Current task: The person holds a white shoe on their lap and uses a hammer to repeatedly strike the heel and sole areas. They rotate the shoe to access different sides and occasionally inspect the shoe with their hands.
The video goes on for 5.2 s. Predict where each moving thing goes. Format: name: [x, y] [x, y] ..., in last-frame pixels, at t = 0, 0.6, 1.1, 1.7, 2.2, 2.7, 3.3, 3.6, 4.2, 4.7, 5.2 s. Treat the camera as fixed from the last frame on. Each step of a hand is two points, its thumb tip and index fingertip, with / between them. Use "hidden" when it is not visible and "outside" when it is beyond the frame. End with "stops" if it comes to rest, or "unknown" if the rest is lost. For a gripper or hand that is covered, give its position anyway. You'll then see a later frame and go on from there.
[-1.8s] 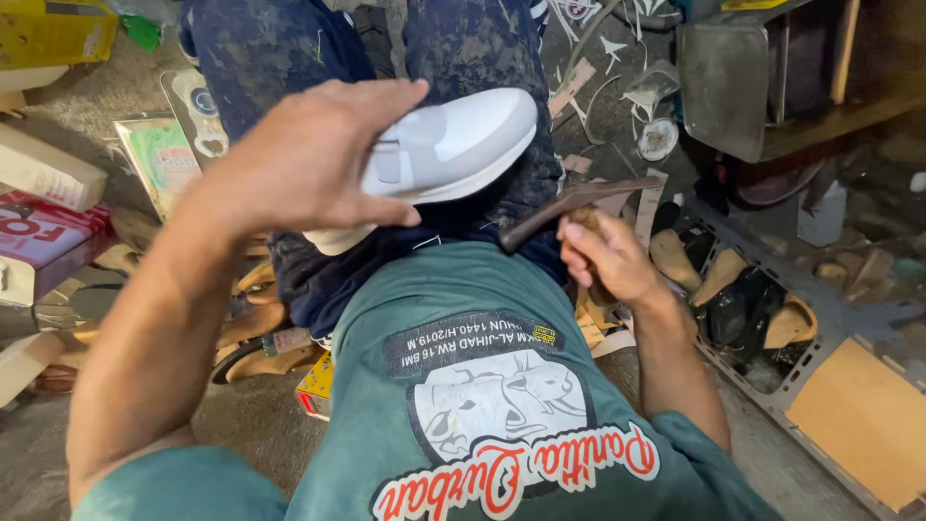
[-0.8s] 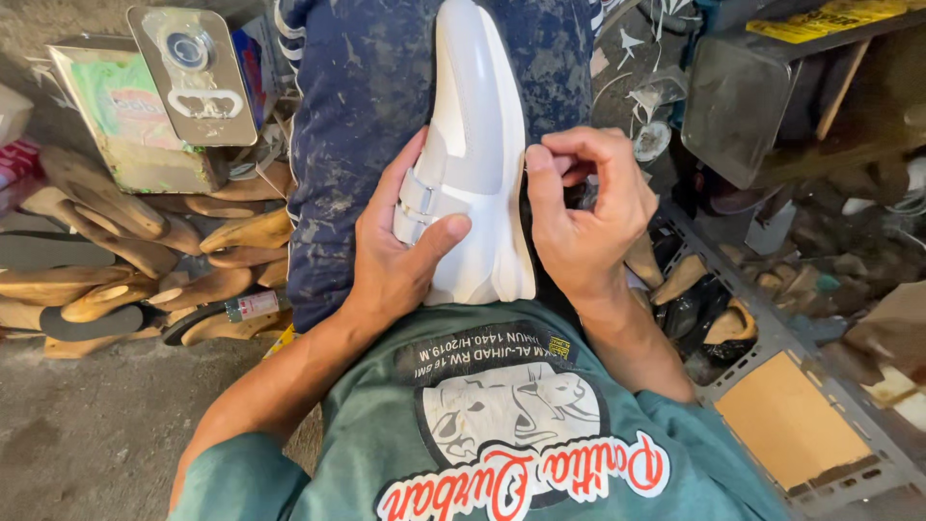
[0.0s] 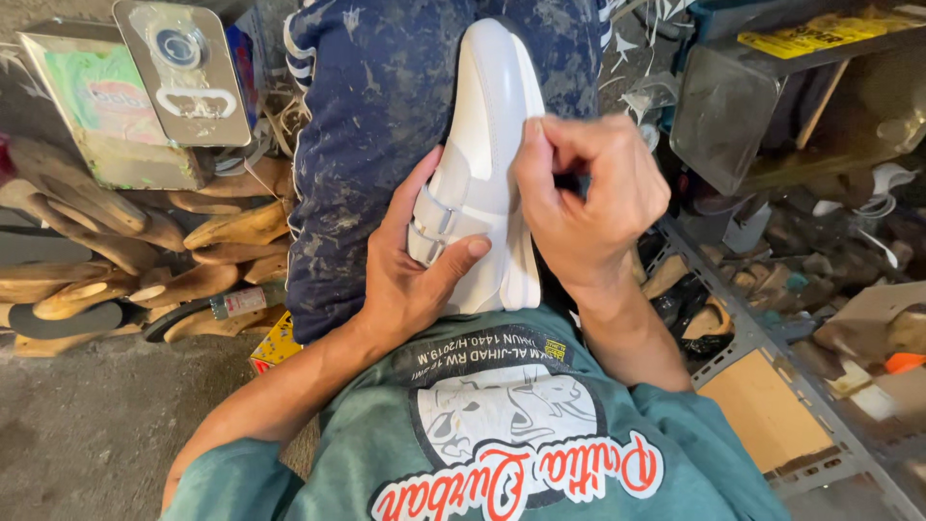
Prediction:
white and grey velcro shoe: [485, 177] [480, 176] [479, 180] [482, 180] [480, 189] [517, 206] [486, 210] [494, 203] [590, 281] [553, 339] [525, 332]
wooden-handled cobbler's hammer: hidden hidden hidden hidden hidden [537, 237] [720, 241] [713, 194] [741, 220] [741, 465] [696, 400]
left hand: [481, 250]/[436, 163] [482, 250]/[437, 162] [487, 255]/[432, 167] [479, 246]/[439, 158] [468, 247]/[433, 162] [551, 297]/[548, 146] [562, 229]/[551, 174] [569, 232]/[554, 170] [591, 358]/[596, 303] [562, 429]/[556, 344] [534, 415]/[525, 344]
right hand: [549, 123]/[549, 147] [549, 109]/[546, 136] [538, 145]/[539, 162] [580, 222]/[577, 190] [519, 323]/[505, 255] [532, 270]/[555, 256] [691, 259]/[703, 226] [701, 214]/[705, 184] [724, 244]/[697, 247] [709, 496]/[717, 449] [657, 441]/[659, 389]

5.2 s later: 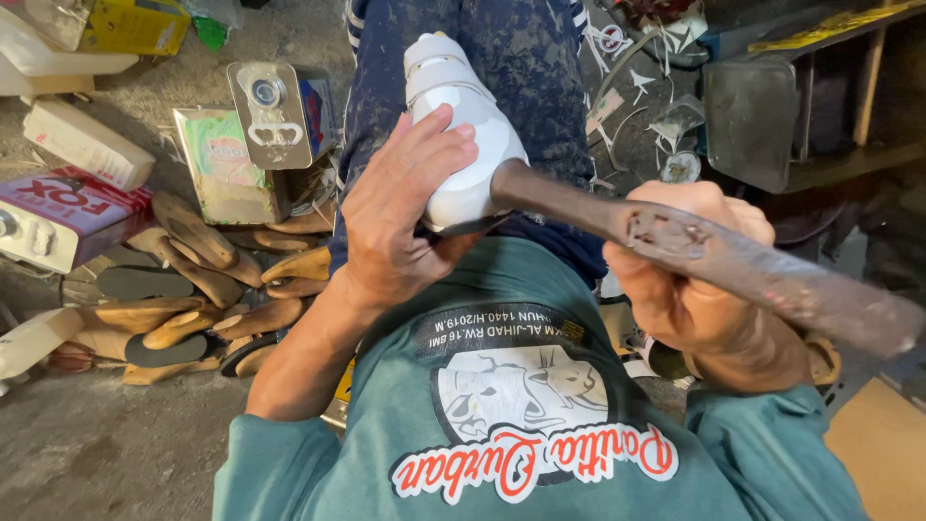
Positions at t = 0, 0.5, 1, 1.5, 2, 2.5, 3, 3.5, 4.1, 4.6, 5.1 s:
white and grey velcro shoe: [463, 133] [427, 137] [406, 131] [439, 96] [471, 83] [511, 89] [524, 81] [525, 77] [533, 65] [534, 64] [531, 113]
wooden-handled cobbler's hammer: [680, 249] [590, 180] [602, 122] [659, 118] [781, 80] [697, 109] [642, 109] [670, 96] [687, 74] [653, 76] [774, 150]
left hand: [486, 230]/[472, 161] [440, 233]/[395, 169] [367, 241]/[324, 172] [394, 185]/[358, 123] [496, 150]/[459, 60] [545, 136]/outside [563, 103]/outside [568, 84]/outside [573, 101]/outside [549, 121]/outside [575, 168]/[547, 42]
right hand: [621, 258]/[624, 221] [554, 200]/[580, 211] [575, 132]/[565, 142] [626, 126]/[624, 117] [738, 87]/[710, 116] [653, 125]/[681, 90] [611, 92]/[624, 93] [627, 89]/[634, 76] [662, 69]/[643, 115] [652, 62]/[629, 90] [724, 165]/[726, 176]

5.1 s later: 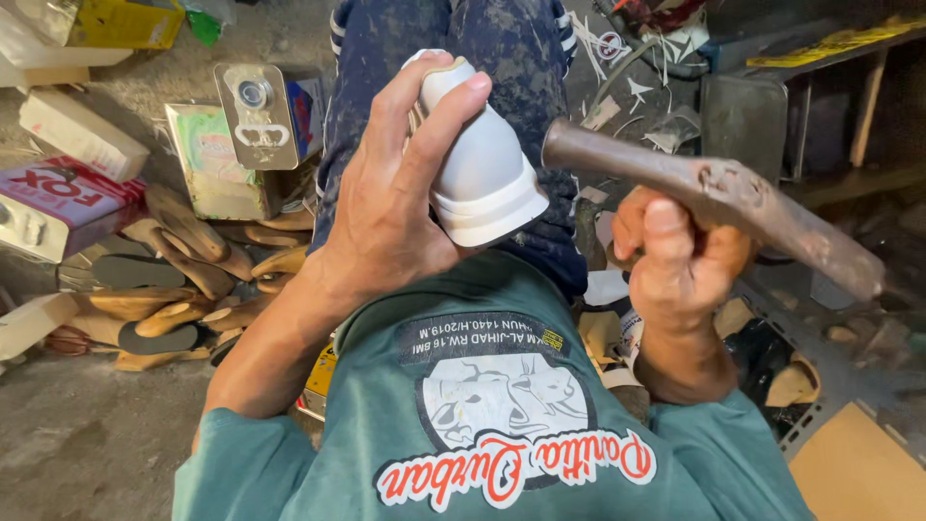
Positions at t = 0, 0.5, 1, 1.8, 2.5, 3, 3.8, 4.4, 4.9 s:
white and grey velcro shoe: [470, 156] [416, 170] [356, 176] [367, 278] [409, 291] [448, 273] [425, 247] [297, 150] [268, 125]
wooden-handled cobbler's hammer: [712, 203] [602, 215] [490, 195] hidden hidden hidden hidden [529, 253] [529, 253]
left hand: [521, 207]/[478, 94] [464, 227]/[389, 125] [383, 258]/[294, 177] [227, 320]/[206, 211] [259, 295]/[336, 164] [165, 341]/[363, 158] [250, 182]/[375, 135] [219, 139]/[300, 94] [195, 128]/[268, 81]
right hand: [663, 215]/[668, 223] [554, 220]/[559, 210] [447, 209]/[459, 257] [488, 363]/[432, 229] [457, 363]/[502, 327] [480, 332]/[467, 307] [454, 329]/[490, 249] [485, 233]/[476, 183] [479, 232]/[475, 187]

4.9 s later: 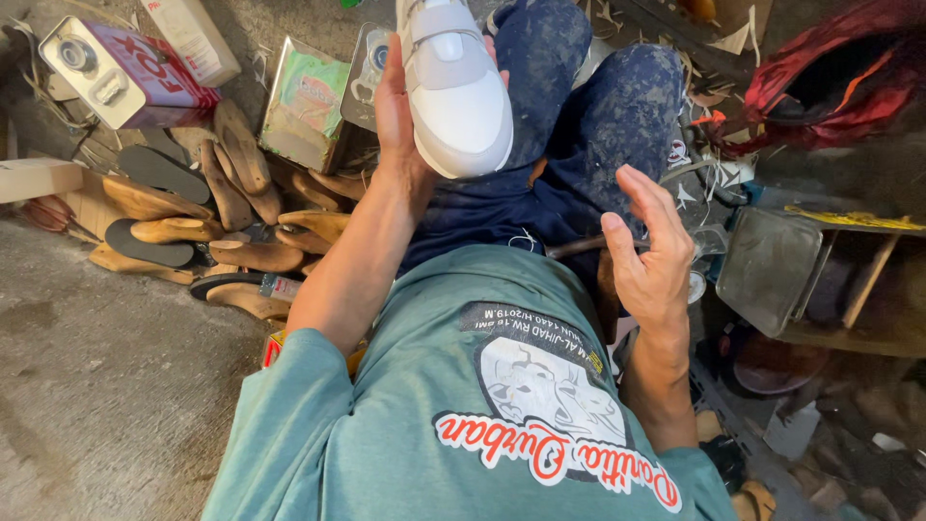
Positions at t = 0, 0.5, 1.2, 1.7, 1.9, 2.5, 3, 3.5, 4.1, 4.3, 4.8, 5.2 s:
white and grey velcro shoe: [451, 69] [441, 79] [459, 110] [471, 108] [485, 110] [543, 114] [619, 194] [642, 198] [526, 102] [450, 59] [415, 48] [414, 48]
left hand: [395, 44]/[472, 35] [388, 62]/[462, 43] [362, 61]/[483, 32] [404, 65]/[466, 47] [435, 79]/[469, 52] [484, 161]/[486, 86] [502, 190]/[541, 87] [502, 171]/[564, 125] [488, 112]/[520, 86] [426, 74]/[428, 39] [415, 80]/[382, 48] [415, 81]/[381, 48]
right hand: [613, 223]/[621, 185] [606, 224]/[614, 189] [600, 223]/[605, 190] [593, 222]/[599, 188] [594, 220]/[600, 185] [643, 220]/[626, 174] [709, 263]/[735, 210] [784, 206]/[750, 173] [701, 147]/[677, 119] [711, 184]/[694, 156] [717, 189]/[701, 163] [712, 189]/[695, 164]

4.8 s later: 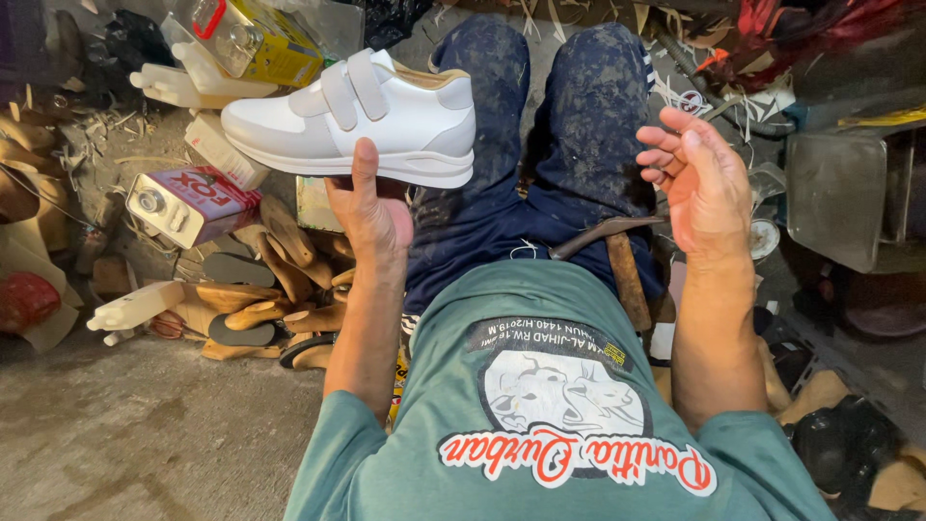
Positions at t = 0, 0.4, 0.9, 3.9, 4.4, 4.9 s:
left hand: [362, 147]/[332, 129] [361, 148]/[329, 130] [364, 152]/[330, 131] [517, 132]/[529, 101] [513, 136]/[528, 99] [447, 277]/[329, 276]

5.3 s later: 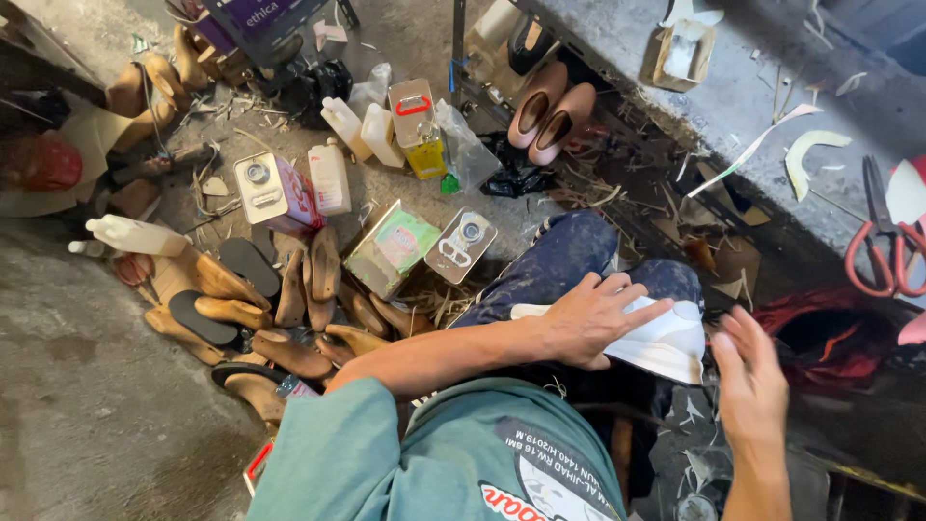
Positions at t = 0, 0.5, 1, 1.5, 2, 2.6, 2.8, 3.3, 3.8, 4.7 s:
wooden-handled cobbler's hammer: [622, 434] [640, 440] [821, 464] [810, 427] [808, 394] [849, 387] [862, 397] [790, 393] [771, 387] [828, 400]
white and grey velcro shoe: [637, 333] [652, 319] [657, 326] [672, 323] [677, 319] [677, 322] [650, 335] [630, 345] [615, 354] [669, 319]
left hand: [606, 375]/[672, 310] [663, 371]/[707, 302] [691, 398]/[707, 313] [701, 392]/[703, 290] [712, 388]/[708, 290] [707, 385]/[702, 300] [674, 412]/[679, 365] [678, 420]/[700, 422] [654, 425]/[690, 425] [701, 374]/[721, 308]
right hand: [724, 348]/[738, 319] [621, 454]/[644, 462] [786, 470]/[777, 464] [769, 416]/[783, 426] [762, 390]/[770, 379] [800, 393]/[807, 386] [824, 409]/[813, 416] [764, 414]/[763, 415] [724, 416]/[754, 412] [795, 413]/[788, 406]

